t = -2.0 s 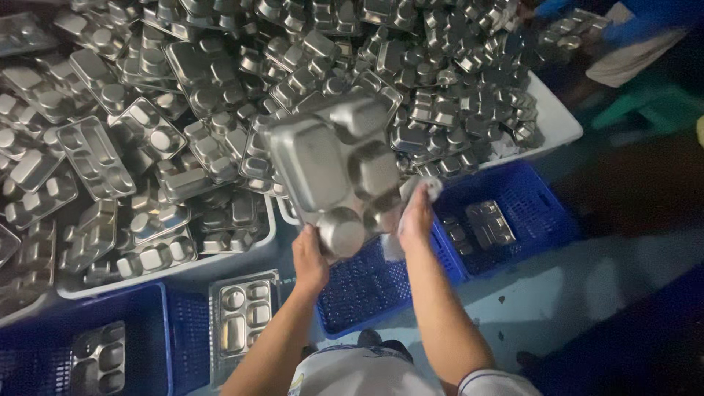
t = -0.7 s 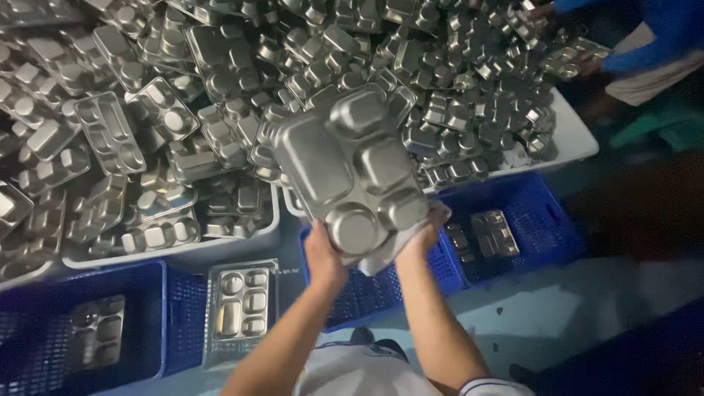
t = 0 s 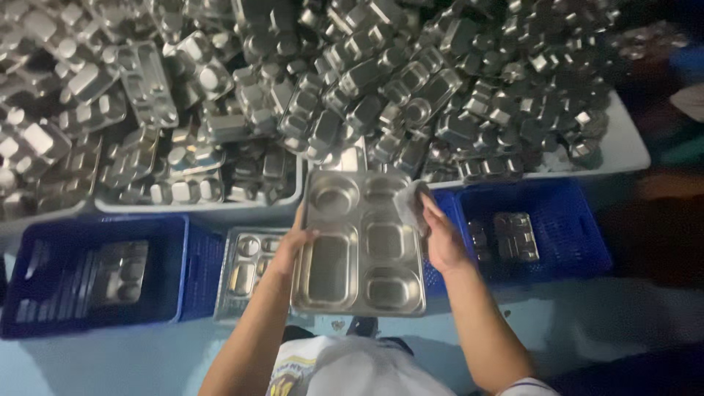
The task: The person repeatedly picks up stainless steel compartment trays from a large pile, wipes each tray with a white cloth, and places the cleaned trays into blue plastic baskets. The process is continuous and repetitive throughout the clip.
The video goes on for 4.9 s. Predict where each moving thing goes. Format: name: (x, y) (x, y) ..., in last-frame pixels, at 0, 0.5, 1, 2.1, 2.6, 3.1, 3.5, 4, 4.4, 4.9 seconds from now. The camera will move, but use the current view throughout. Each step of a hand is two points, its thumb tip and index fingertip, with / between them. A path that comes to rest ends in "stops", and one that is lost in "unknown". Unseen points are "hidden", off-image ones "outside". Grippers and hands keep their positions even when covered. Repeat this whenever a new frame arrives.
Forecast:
steel compartment tray: (361, 242) (231, 251) (239, 308) (252, 221) stops
steel compartment tray: (424, 92) (424, 92) (424, 92) (424, 92) (424, 92) (416, 121) (414, 111) (403, 92) (424, 121) (421, 115)
white cloth: (409, 205) (343, 301) (312, 349) (330, 244) (368, 185) (368, 211) (401, 195) (413, 201) (413, 210) (414, 202)
left hand: (317, 232)/(310, 196) (228, 256)/(213, 227) (242, 342)/(247, 334) (336, 236)/(344, 238) (356, 158)/(356, 158) (385, 142)/(380, 146) (363, 143)/(366, 148) (358, 124)/(365, 98) (380, 153)/(391, 122) (376, 152)/(382, 117)
right hand: (430, 206)/(415, 190) (339, 272)/(339, 262) (307, 324)/(318, 316) (350, 235)/(343, 237) (381, 187)/(376, 182) (382, 213)/(378, 210) (409, 198)/(406, 193) (426, 185)/(438, 186) (424, 199)/(440, 181) (419, 186)/(429, 169)

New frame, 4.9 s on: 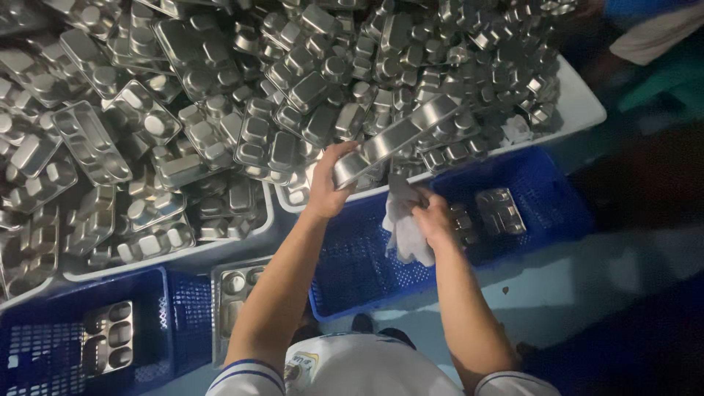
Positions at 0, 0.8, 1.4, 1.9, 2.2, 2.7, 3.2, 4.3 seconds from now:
steel compartment tray: (396, 137) (377, 203) (390, 203) (378, 205) (381, 200) (352, 171) (339, 169) (328, 181)
white cloth: (407, 222) (365, 196) (351, 202) (361, 210) (343, 221) (350, 245) (403, 144) (391, 188)
left hand: (354, 185)/(351, 145) (314, 194)/(335, 187) (307, 201)/(333, 191) (321, 197)/(334, 189) (299, 195)/(325, 185) (300, 194)/(309, 180) (259, 197)/(288, 172) (243, 214)/(274, 190)
right hand: (408, 204)/(414, 182) (359, 188)/(373, 172) (332, 212)/(343, 188) (340, 254)/(347, 240) (355, 216)/(356, 182) (357, 258)/(352, 236) (400, 183)/(396, 170) (374, 203)/(376, 189)

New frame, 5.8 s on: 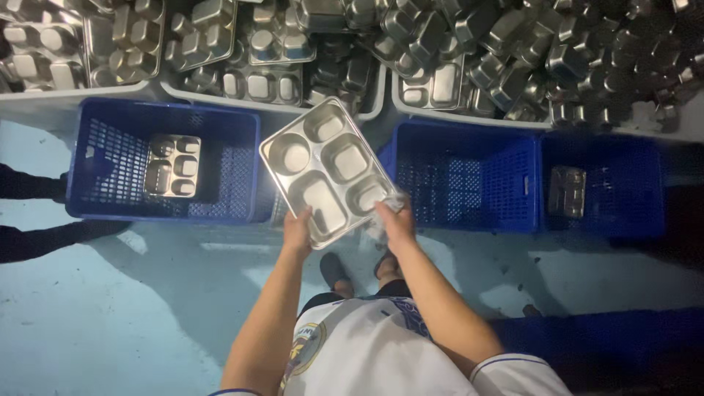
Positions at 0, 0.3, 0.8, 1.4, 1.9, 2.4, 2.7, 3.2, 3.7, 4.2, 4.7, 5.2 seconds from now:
steel compartment tray: (328, 173) (338, 201) (322, 204) (306, 174) stops
steel compartment tray: outside outside outside outside outside outside outside outside outside (581, 105) (581, 148) (484, 146)
white cloth: (387, 215) (378, 245) (365, 257) (404, 204) (449, 150) (457, 90) (462, 77) (468, 87) (583, 87) (655, 99) (559, 108) (518, 132)
left hand: (311, 207)/(310, 199) (304, 228)/(303, 215) (295, 240)/(276, 226) (394, 203)/(393, 193) (436, 132)/(443, 129) (459, 100)/(457, 98) (447, 20)/(443, 24) (438, 1)/(448, 9) (448, 4)/outside (457, 70)/(464, 80) (470, 120)/(475, 114) (393, 132)/(397, 121)
right hand: (377, 205)/(388, 191) (377, 231)/(383, 218) (368, 252)/(378, 238) (418, 202)/(413, 188) (484, 145)/(489, 138) (468, 97)/(459, 99) (486, 87)/(478, 83) (496, 92)/(485, 83) (563, 84)/(553, 87) (648, 107)/(659, 92) (548, 138)/(553, 116) (512, 123)/(514, 116)

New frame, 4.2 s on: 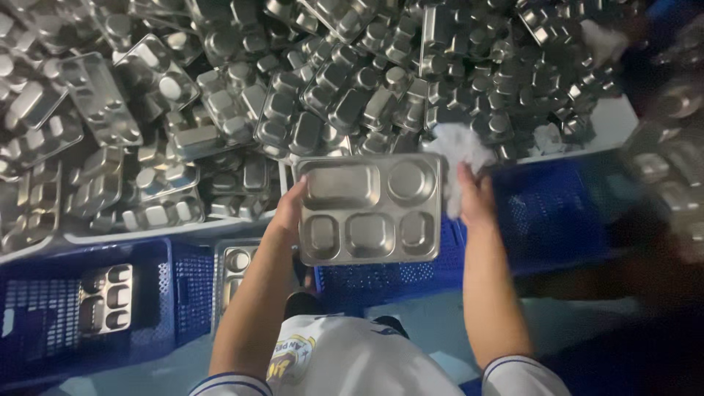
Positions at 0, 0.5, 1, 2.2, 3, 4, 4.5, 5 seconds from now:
steel compartment tray: (368, 209) (358, 245) (327, 240) (264, 303) (245, 274) stops
steel compartment tray: (339, 93) (339, 93) (339, 93) (339, 93) (339, 93) (339, 120) (344, 107) (367, 121)
white cloth: (460, 156) (394, 186) (385, 205) (307, 335) (323, 254) (350, 184) (360, 152) (389, 136)
left hand: (304, 182)/(320, 181) (321, 226)/(329, 214) (261, 257)/(267, 242) (222, 354)/(207, 352) (305, 249)/(305, 247) (309, 145)/(313, 151) (305, 127)/(310, 135) (317, 144)/(329, 143)
right hand: (455, 166)/(463, 148) (396, 213)/(394, 192) (373, 202)/(379, 191) (301, 333)/(310, 329) (319, 253)/(320, 243) (355, 179)/(357, 183) (352, 155)/(354, 158) (380, 142)/(399, 133)

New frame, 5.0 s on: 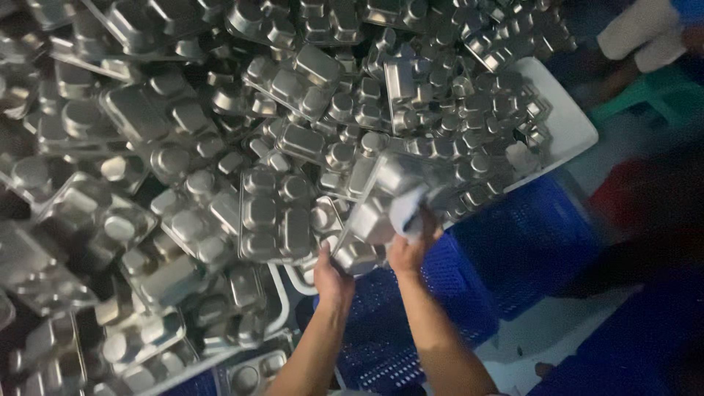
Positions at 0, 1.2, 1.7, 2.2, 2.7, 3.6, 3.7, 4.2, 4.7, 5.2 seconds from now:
steel compartment tray: (385, 211) outside (476, 390) outside outside (427, 372) (448, 380) outside outside (452, 334)
white cloth: (408, 212) (562, 305) (457, 357) (470, 373) (506, 321) outside outside (485, 284) (472, 261) (477, 317)
left hand: (324, 243)/(336, 234) (416, 349)/(454, 323) outside/(432, 329) outside/(441, 339) outside/(462, 365) (391, 389)/(396, 332) outside/(400, 338) outside/(415, 373) outside outside/(411, 348)
right hand: (399, 224)/(417, 205) (582, 362)/(525, 313) (456, 389)/(446, 350) (491, 347)/(456, 301) (500, 319)/(495, 267) outside/(443, 359) outside/(438, 340) (473, 270)/(460, 249) (466, 271)/(462, 244) (476, 272)/(454, 265)

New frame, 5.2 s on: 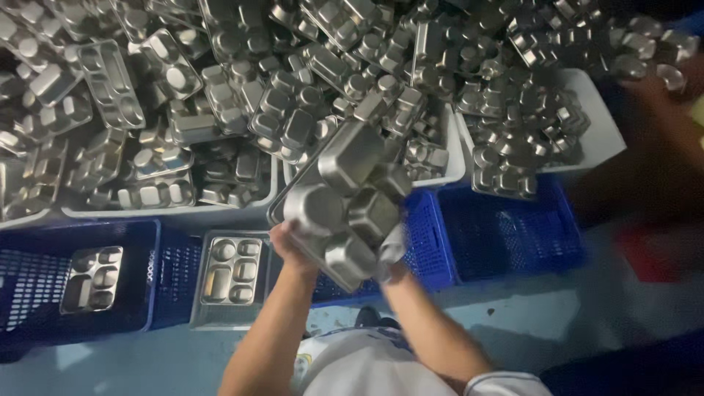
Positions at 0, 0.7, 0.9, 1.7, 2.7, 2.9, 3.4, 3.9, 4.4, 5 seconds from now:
steel compartment tray: (343, 204) (304, 227) (298, 217) (232, 276) (243, 309) (245, 308) (236, 295) (230, 289) (229, 281) (223, 286)
white cloth: (392, 249) (343, 217) (343, 254) (295, 326) (247, 260) (228, 280) (258, 262) (265, 302) (231, 302) (275, 248)
left hand: (280, 219)/(310, 192) (229, 209)/(277, 188) (236, 231)/(234, 217) (203, 314)/(202, 296) (207, 359)/(207, 317) (211, 354)/(210, 316) (204, 352)/(200, 314) (202, 341)/(186, 307) (216, 323)/(192, 294) (193, 334)/(180, 305)
right hand: (402, 212)/(392, 207) (334, 265)/(338, 221) (334, 217)/(340, 203) (285, 298)/(290, 284) (227, 305)/(221, 276) (214, 285)/(224, 266) (227, 287)/(245, 267) (235, 350)/(243, 314) (200, 334)/(203, 314) (272, 234)/(283, 216)

